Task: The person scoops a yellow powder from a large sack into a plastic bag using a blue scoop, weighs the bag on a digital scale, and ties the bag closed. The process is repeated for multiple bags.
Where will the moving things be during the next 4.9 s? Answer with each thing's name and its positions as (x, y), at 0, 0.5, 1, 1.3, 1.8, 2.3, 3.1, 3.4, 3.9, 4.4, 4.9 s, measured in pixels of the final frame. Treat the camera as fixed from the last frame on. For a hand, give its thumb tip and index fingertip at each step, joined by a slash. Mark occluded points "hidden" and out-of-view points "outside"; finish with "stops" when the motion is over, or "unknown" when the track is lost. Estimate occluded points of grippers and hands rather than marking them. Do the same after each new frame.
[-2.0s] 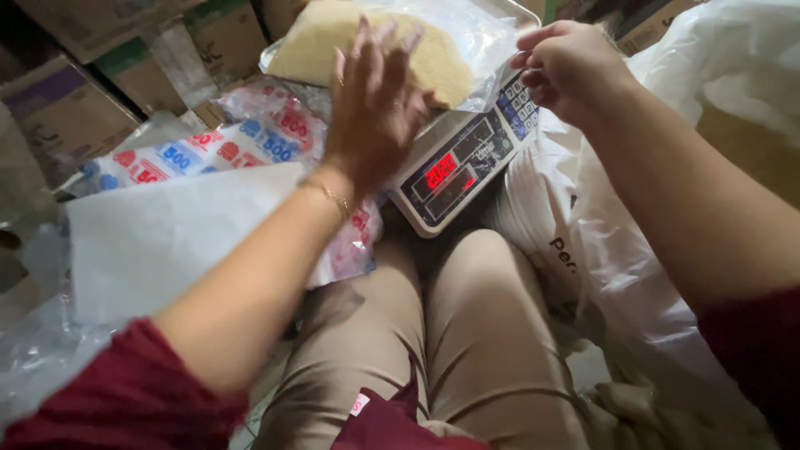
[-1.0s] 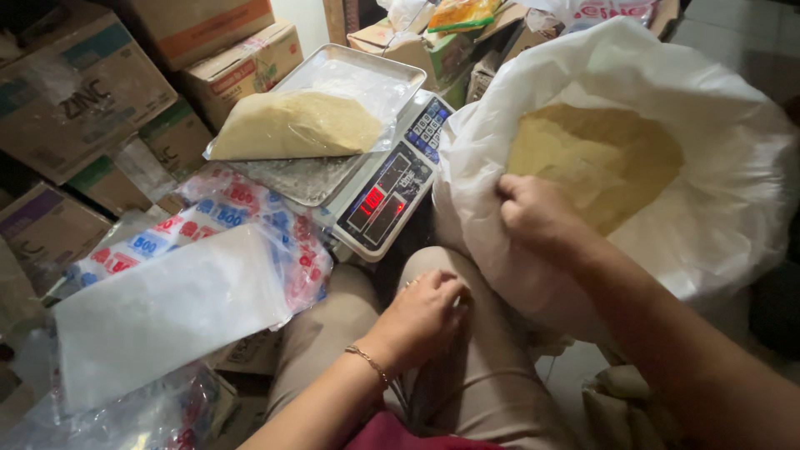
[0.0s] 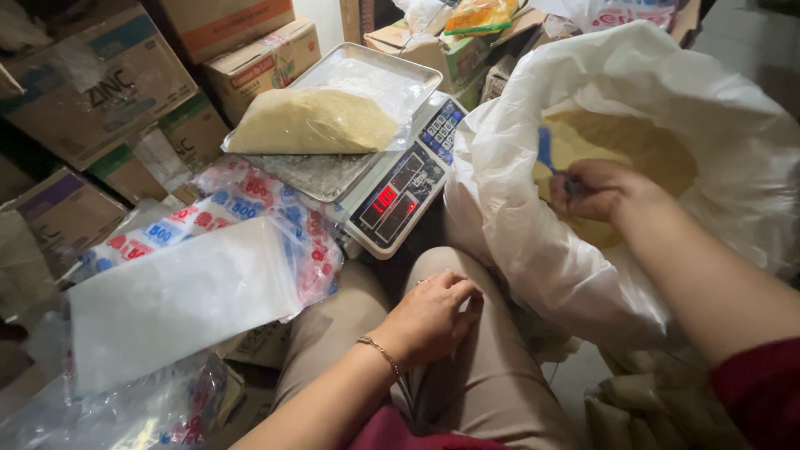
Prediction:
blue plastic scoop: (549, 155) (600, 150) (453, 109) (407, 108) (396, 134) (410, 135) (422, 135) (448, 117) (584, 95) (588, 168) (590, 156)
left hand: (478, 308)/(476, 295) (452, 309)/(459, 284) (368, 318)/(385, 289) (371, 306)/(381, 287) (373, 307)/(380, 288) (372, 308)/(381, 288) (353, 187)/(354, 157) (354, 180)/(347, 147) (472, 208)/(464, 155) (524, 233)/(525, 169) (519, 234)/(520, 168)
right hand: (564, 174)/(560, 174) (640, 165)/(633, 175) (487, 109)/(486, 111) (440, 113)/(439, 119) (426, 147)/(418, 146) (441, 152)/(428, 145) (452, 159)/(443, 150) (472, 149)/(461, 137) (637, 130)/(616, 127) (619, 198)/(607, 185) (622, 203)/(621, 174)

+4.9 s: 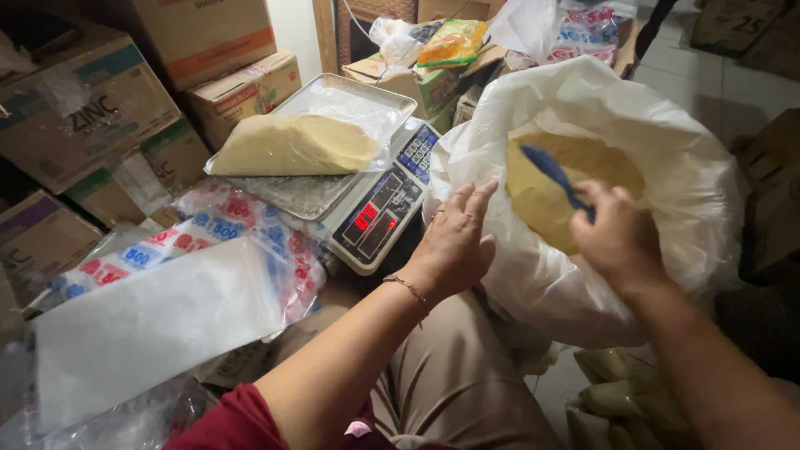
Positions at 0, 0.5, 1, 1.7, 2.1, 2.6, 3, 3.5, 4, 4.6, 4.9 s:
blue plastic scoop: (550, 170) (479, 78) (394, 141) (364, 152) (369, 157) (389, 155) (411, 152) (445, 110) (547, 134) (542, 175) (545, 115)
left hand: (490, 242)/(489, 181) (446, 236)/(434, 182) (393, 242)/(372, 200) (354, 232)/(336, 204) (358, 230)/(340, 203) (364, 230)/(347, 200) (357, 227)/(338, 193) (400, 233)/(385, 196) (474, 253)/(471, 196) (476, 254)/(474, 197) (469, 251)/(463, 199)
right hand: (580, 211)/(578, 185) (507, 144)/(503, 121) (415, 172)/(411, 162) (394, 169)/(383, 173) (405, 170)/(396, 168) (422, 175)/(410, 167) (440, 177)/(429, 170) (488, 149)/(477, 146) (593, 179)/(575, 169) (570, 218)/(569, 198) (580, 167)/(574, 153)

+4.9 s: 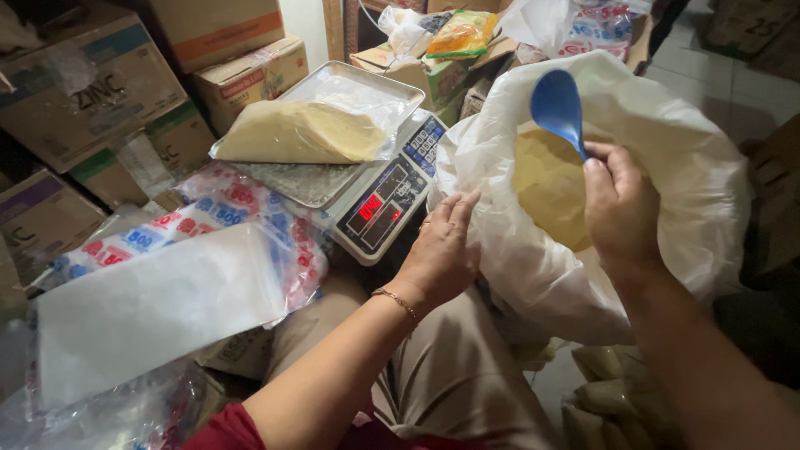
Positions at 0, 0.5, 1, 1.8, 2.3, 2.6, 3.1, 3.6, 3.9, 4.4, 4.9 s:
blue plastic scoop: (560, 110) (416, 127) (384, 133) (382, 145) (392, 143) (391, 143) (404, 149) (431, 123) (476, 103) (566, 162) (557, 110)
left hand: (476, 245)/(472, 192) (434, 245)/(425, 196) (402, 245)/(388, 198) (386, 246)/(371, 202) (407, 262)/(401, 231) (407, 264)/(402, 235) (410, 264)/(404, 235) (422, 263)/(415, 231) (443, 261)/(437, 225) (472, 263)/(470, 212) (461, 267)/(456, 218)
right hand: (594, 164)/(587, 150) (453, 149)/(437, 144) (406, 146)/(405, 141) (419, 171)/(411, 168) (428, 167)/(419, 165) (427, 167)/(417, 161) (439, 180)/(428, 173) (462, 167)/(451, 157) (516, 149)/(505, 152) (598, 199)/(584, 186) (591, 169)/(584, 150)

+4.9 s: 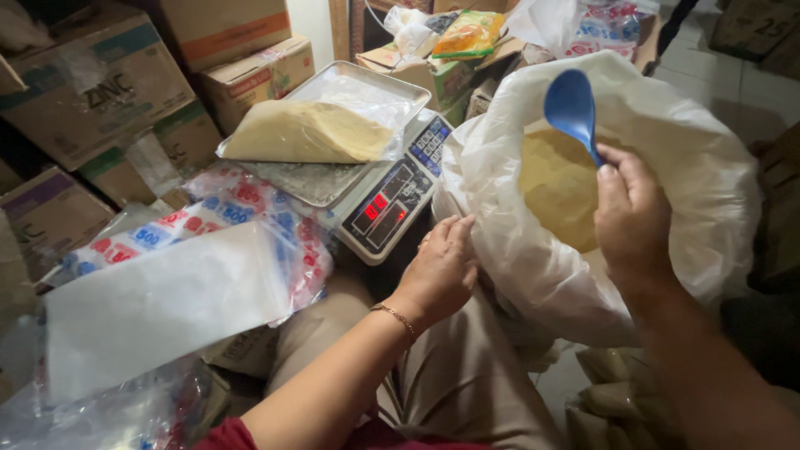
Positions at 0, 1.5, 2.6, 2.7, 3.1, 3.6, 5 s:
blue plastic scoop: (572, 110) (394, 127) (410, 136) (414, 134) (431, 117) (559, 107) (385, 132)
left hand: (472, 266)/(468, 218) (417, 260)/(404, 220) (420, 263)/(409, 225) (421, 264)/(410, 225) (426, 265)/(416, 225) (449, 267)/(442, 227) (417, 265)/(407, 229)
right hand: (605, 170)/(599, 151) (419, 124)/(422, 133) (450, 163)/(441, 160) (453, 161)/(449, 166) (473, 152)/(462, 150) (614, 157)/(596, 150) (417, 126)/(419, 133)

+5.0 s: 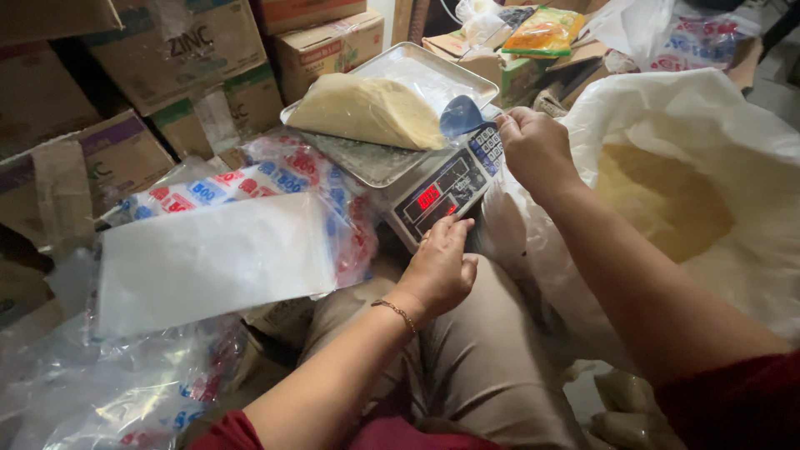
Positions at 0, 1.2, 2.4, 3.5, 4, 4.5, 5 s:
blue plastic scoop: (464, 117) (492, 120) (615, 101) hidden hidden hidden hidden
left hand: (473, 258)/(467, 221) (477, 262)/(471, 224) (488, 269)/(485, 235) (502, 278)/(501, 248) (482, 270)/(480, 244) (463, 199)/(470, 181) (461, 142)/(465, 139)
right hand: (500, 115)/(498, 123) (537, 146)/(532, 156) (687, 147)/(676, 166) (645, 216)/(657, 194) (550, 167)/(544, 148) (498, 146)/(491, 139) (461, 109)/(470, 100)

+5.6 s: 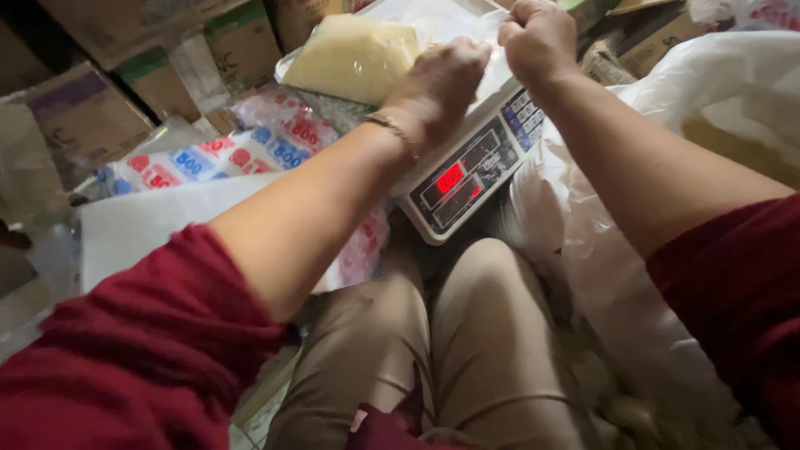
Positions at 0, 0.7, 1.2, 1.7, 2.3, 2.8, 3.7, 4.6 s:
clear plastic bag of yellow powder: (369, 60) (472, 132) (711, 300) outside outside outside (735, 438) (687, 406)

